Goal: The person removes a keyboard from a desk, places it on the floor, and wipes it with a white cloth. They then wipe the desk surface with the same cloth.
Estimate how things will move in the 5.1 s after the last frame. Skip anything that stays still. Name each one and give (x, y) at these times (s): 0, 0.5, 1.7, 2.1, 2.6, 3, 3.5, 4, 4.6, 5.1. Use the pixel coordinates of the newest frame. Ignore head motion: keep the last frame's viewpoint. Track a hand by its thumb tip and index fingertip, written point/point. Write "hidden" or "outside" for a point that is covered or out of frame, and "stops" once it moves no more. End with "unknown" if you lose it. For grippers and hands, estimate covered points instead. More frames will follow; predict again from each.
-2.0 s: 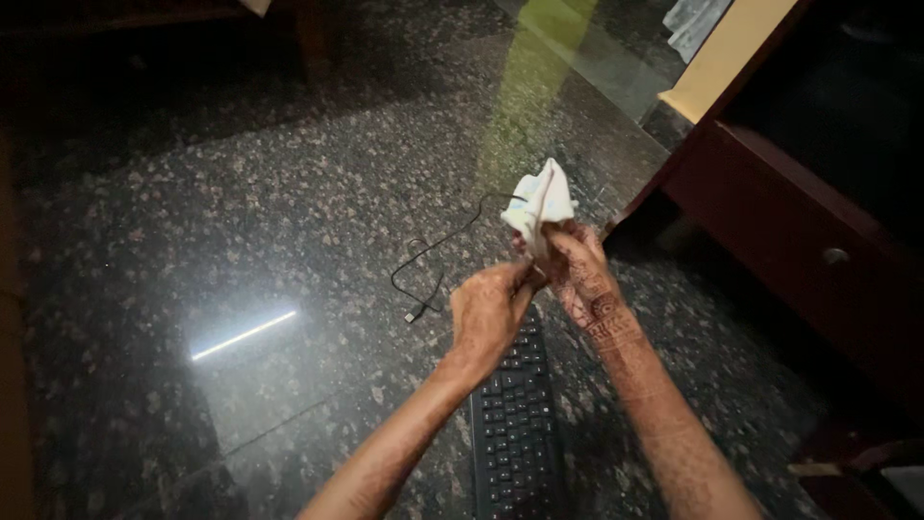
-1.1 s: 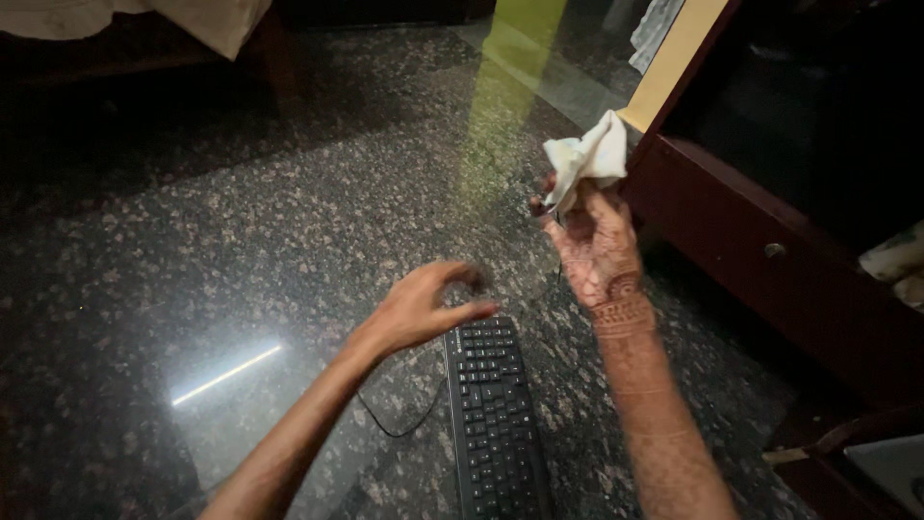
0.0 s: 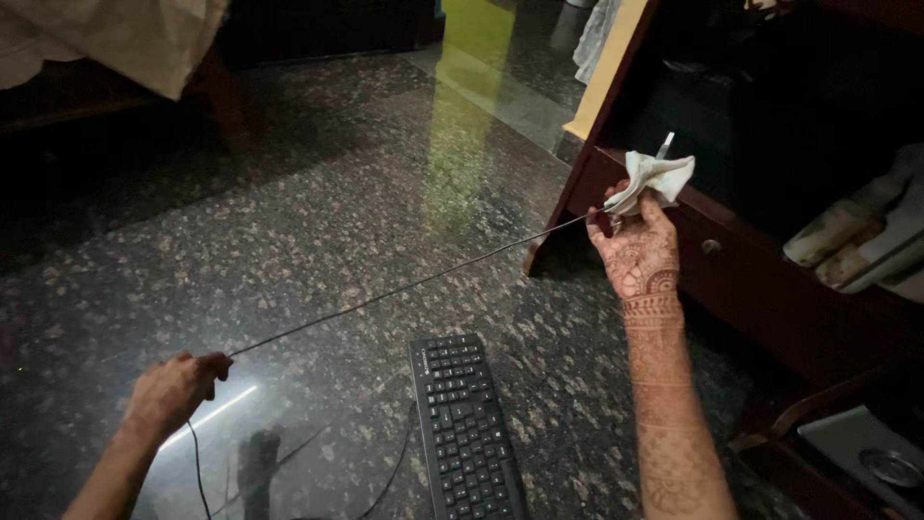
white cloth: (651, 181) (628, 227) (567, 443) (505, 460) (392, 450) (389, 435) (398, 364) (493, 295) (858, 202) outside
black wired keyboard: (465, 435) (465, 435) (465, 435) (425, 451) (265, 445) (124, 467) hidden hidden hidden hidden
left hand: (216, 370)/(221, 375) (201, 366)/(208, 370) (432, 442)/(435, 386) (401, 437)/(372, 422) (247, 375)/(238, 379) (56, 457)/(14, 492) (267, 338)/(248, 319) (483, 297)/(467, 276) (601, 200)/(585, 210) (787, 75)/(754, 125)
right hand: (649, 191)/(635, 178) (650, 222)/(624, 220) (545, 410)/(537, 417) (483, 435)/(482, 444) (379, 429)/(366, 427) (378, 415)/(377, 406) (419, 372)/(404, 356) (515, 288)/(494, 290) (896, 234)/outside outside

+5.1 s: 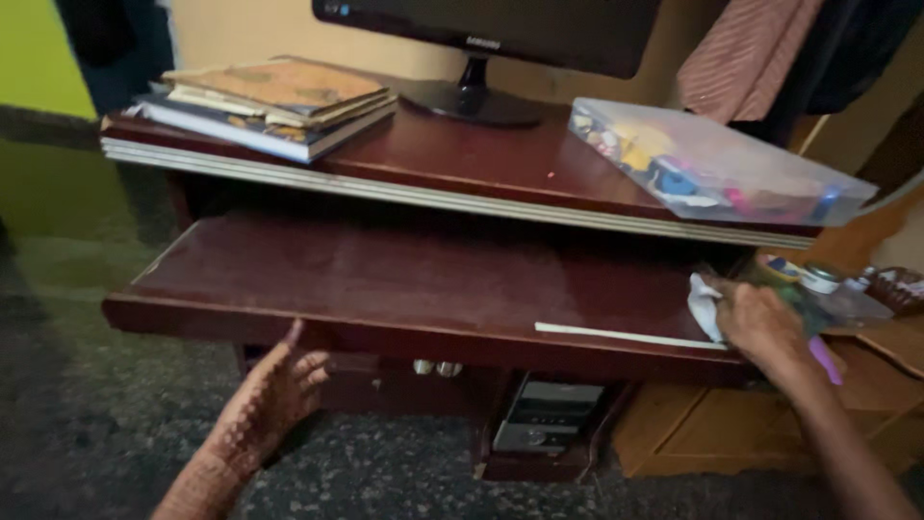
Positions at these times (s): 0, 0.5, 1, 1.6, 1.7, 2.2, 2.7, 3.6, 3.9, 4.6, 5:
white cloth: (705, 306) (613, 293) (665, 328) (656, 312) (644, 302) (620, 294) (622, 299) (630, 294) (626, 294) (626, 294) (643, 292)
long thin metal ruler: (635, 337) (635, 337) (574, 321) (447, 314) (447, 314) (466, 323) (461, 324) (446, 324) (444, 325) (438, 317) (443, 292)
left hand: (287, 334)/(312, 332) (339, 338)/(359, 358) (353, 331)/(348, 342) (402, 396)/(393, 375) (424, 371)/(405, 311) (453, 341)/(436, 317) (435, 316)/(444, 315) (443, 317)/(447, 317) (474, 334)/(455, 331) (467, 309)/(475, 311) (468, 288)/(487, 278)
right hand: (718, 306)/(705, 286) (643, 306)/(619, 294) (661, 323)/(667, 312) (646, 297)/(641, 279) (636, 294)/(632, 276) (624, 282)/(625, 265) (630, 289)/(631, 269) (640, 282)/(643, 265) (638, 284)/(641, 266) (638, 282)/(641, 265) (656, 283)/(662, 265)

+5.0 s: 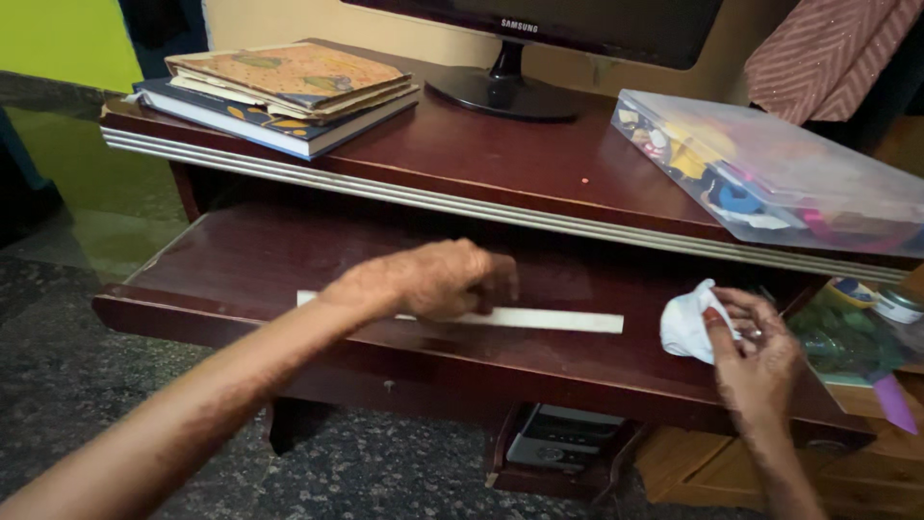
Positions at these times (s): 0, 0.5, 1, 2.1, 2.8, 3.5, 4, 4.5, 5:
white cloth: (693, 324) (719, 325) (711, 325) (764, 368) (732, 318) (726, 295) (459, 256) (433, 247) (398, 234)
long thin metal ruler: (462, 313) (645, 124) (531, 174) stops
left hand: (490, 312)/(512, 301) (593, 119)/(614, 107) (537, 175)/(547, 172) (393, 361)/(435, 341) (405, 376)/(441, 359) (399, 373)/(439, 356) (410, 376)/(444, 356) (408, 369)/(441, 353) (402, 383)/(433, 359)
right hand: (709, 316)/(718, 295) (737, 321)/(748, 301) (727, 322)/(737, 298) (741, 369)/(759, 358) (732, 319)/(739, 310) (718, 293)/(715, 276) (496, 269)/(469, 245) (678, 291)/(681, 284) (416, 242)/(402, 227)

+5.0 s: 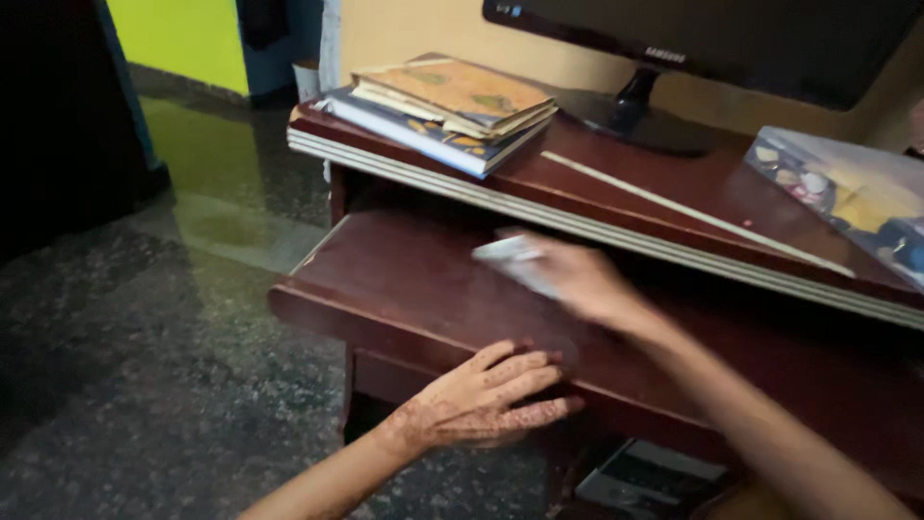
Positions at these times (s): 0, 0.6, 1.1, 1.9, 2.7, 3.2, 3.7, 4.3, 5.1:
white cloth: (517, 261) (596, 288) (401, 289) (216, 237) (155, 237) (197, 242) (151, 305) (54, 358) (598, 304)
left hand: (529, 418)/(571, 399) (388, 381)/(406, 341) (361, 366)/(379, 340) (159, 255)/(194, 245) (131, 254)/(133, 225) (166, 260)/(154, 239) (112, 294)/(108, 280) (40, 323)/(70, 296) (291, 262)/(304, 233)
right hand: (536, 272)/(520, 254) (611, 308)/(595, 278) (388, 285)/(388, 269) (224, 215)/(212, 198) (161, 256)/(199, 226) (198, 256)/(215, 220) (184, 165)/(200, 125) (201, 278)/(203, 251) (603, 294)/(611, 272)

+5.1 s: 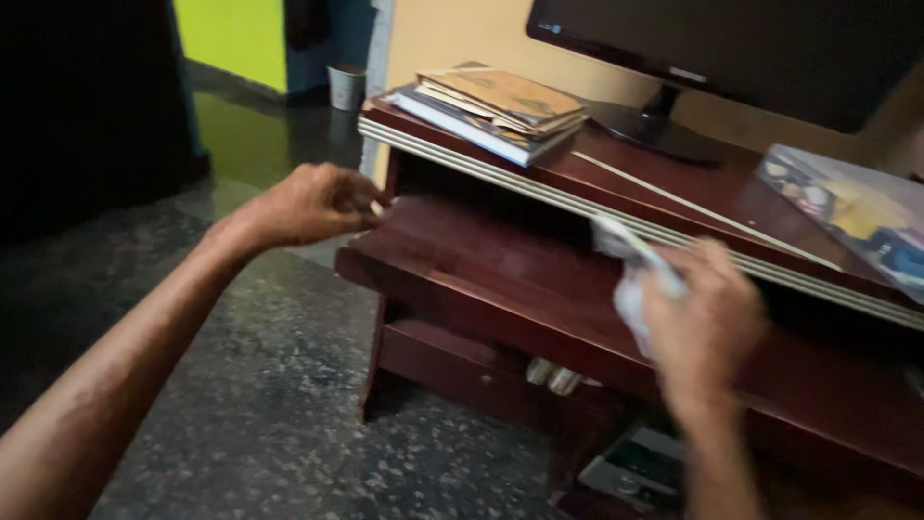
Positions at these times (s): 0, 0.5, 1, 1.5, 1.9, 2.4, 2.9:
white cloth: (635, 282) (705, 368) (777, 377) (923, 414) (740, 361) (917, 410) (838, 395)
left hand: (373, 223)/(382, 201) (400, 244)/(412, 223) (402, 253)/(409, 236) (372, 230)/(374, 226) (388, 239)/(384, 234) (369, 258)/(365, 249) (379, 247)/(377, 237)
right hand: (641, 273)/(649, 255) (725, 389)/(720, 334) (786, 389)/(773, 367) (914, 453)/(864, 414) (809, 418)/(767, 389) (911, 427)/(913, 414) (829, 408)/(845, 405)

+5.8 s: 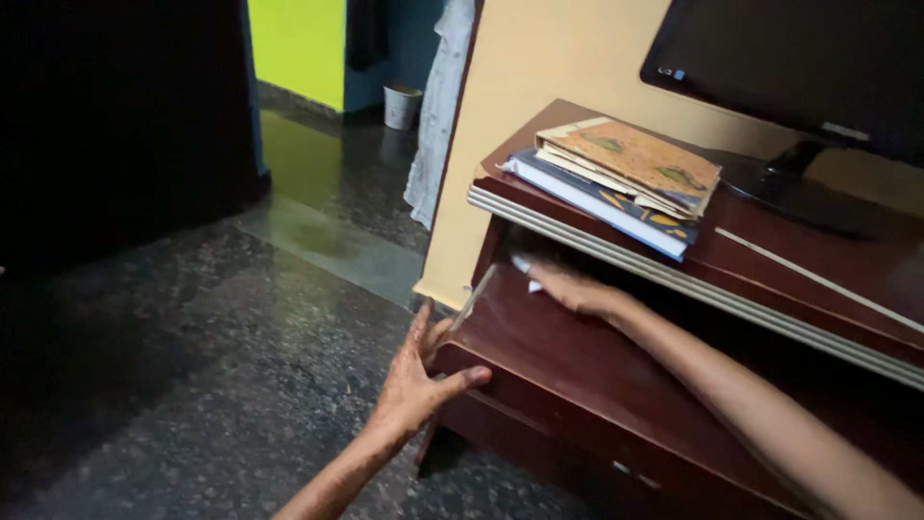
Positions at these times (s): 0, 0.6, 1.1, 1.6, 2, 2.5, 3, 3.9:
white cloth: (527, 272) (677, 395) (478, 316) outside (904, 473) (722, 424) (727, 433) (741, 313)
left hand: (483, 374)/(419, 301) (486, 371)/(422, 297) (468, 364)/(420, 298) (461, 367)/(412, 295) (704, 459)/(667, 370) (695, 396)/(686, 373) (657, 411)/(715, 408) (457, 310)/(436, 282)
right hand: (527, 280)/(511, 262) (707, 398)/(682, 393) (537, 361)/(498, 336) outside outside/(902, 441) (742, 440)/(716, 393) (765, 434)/(749, 377) (727, 360)/(691, 331)

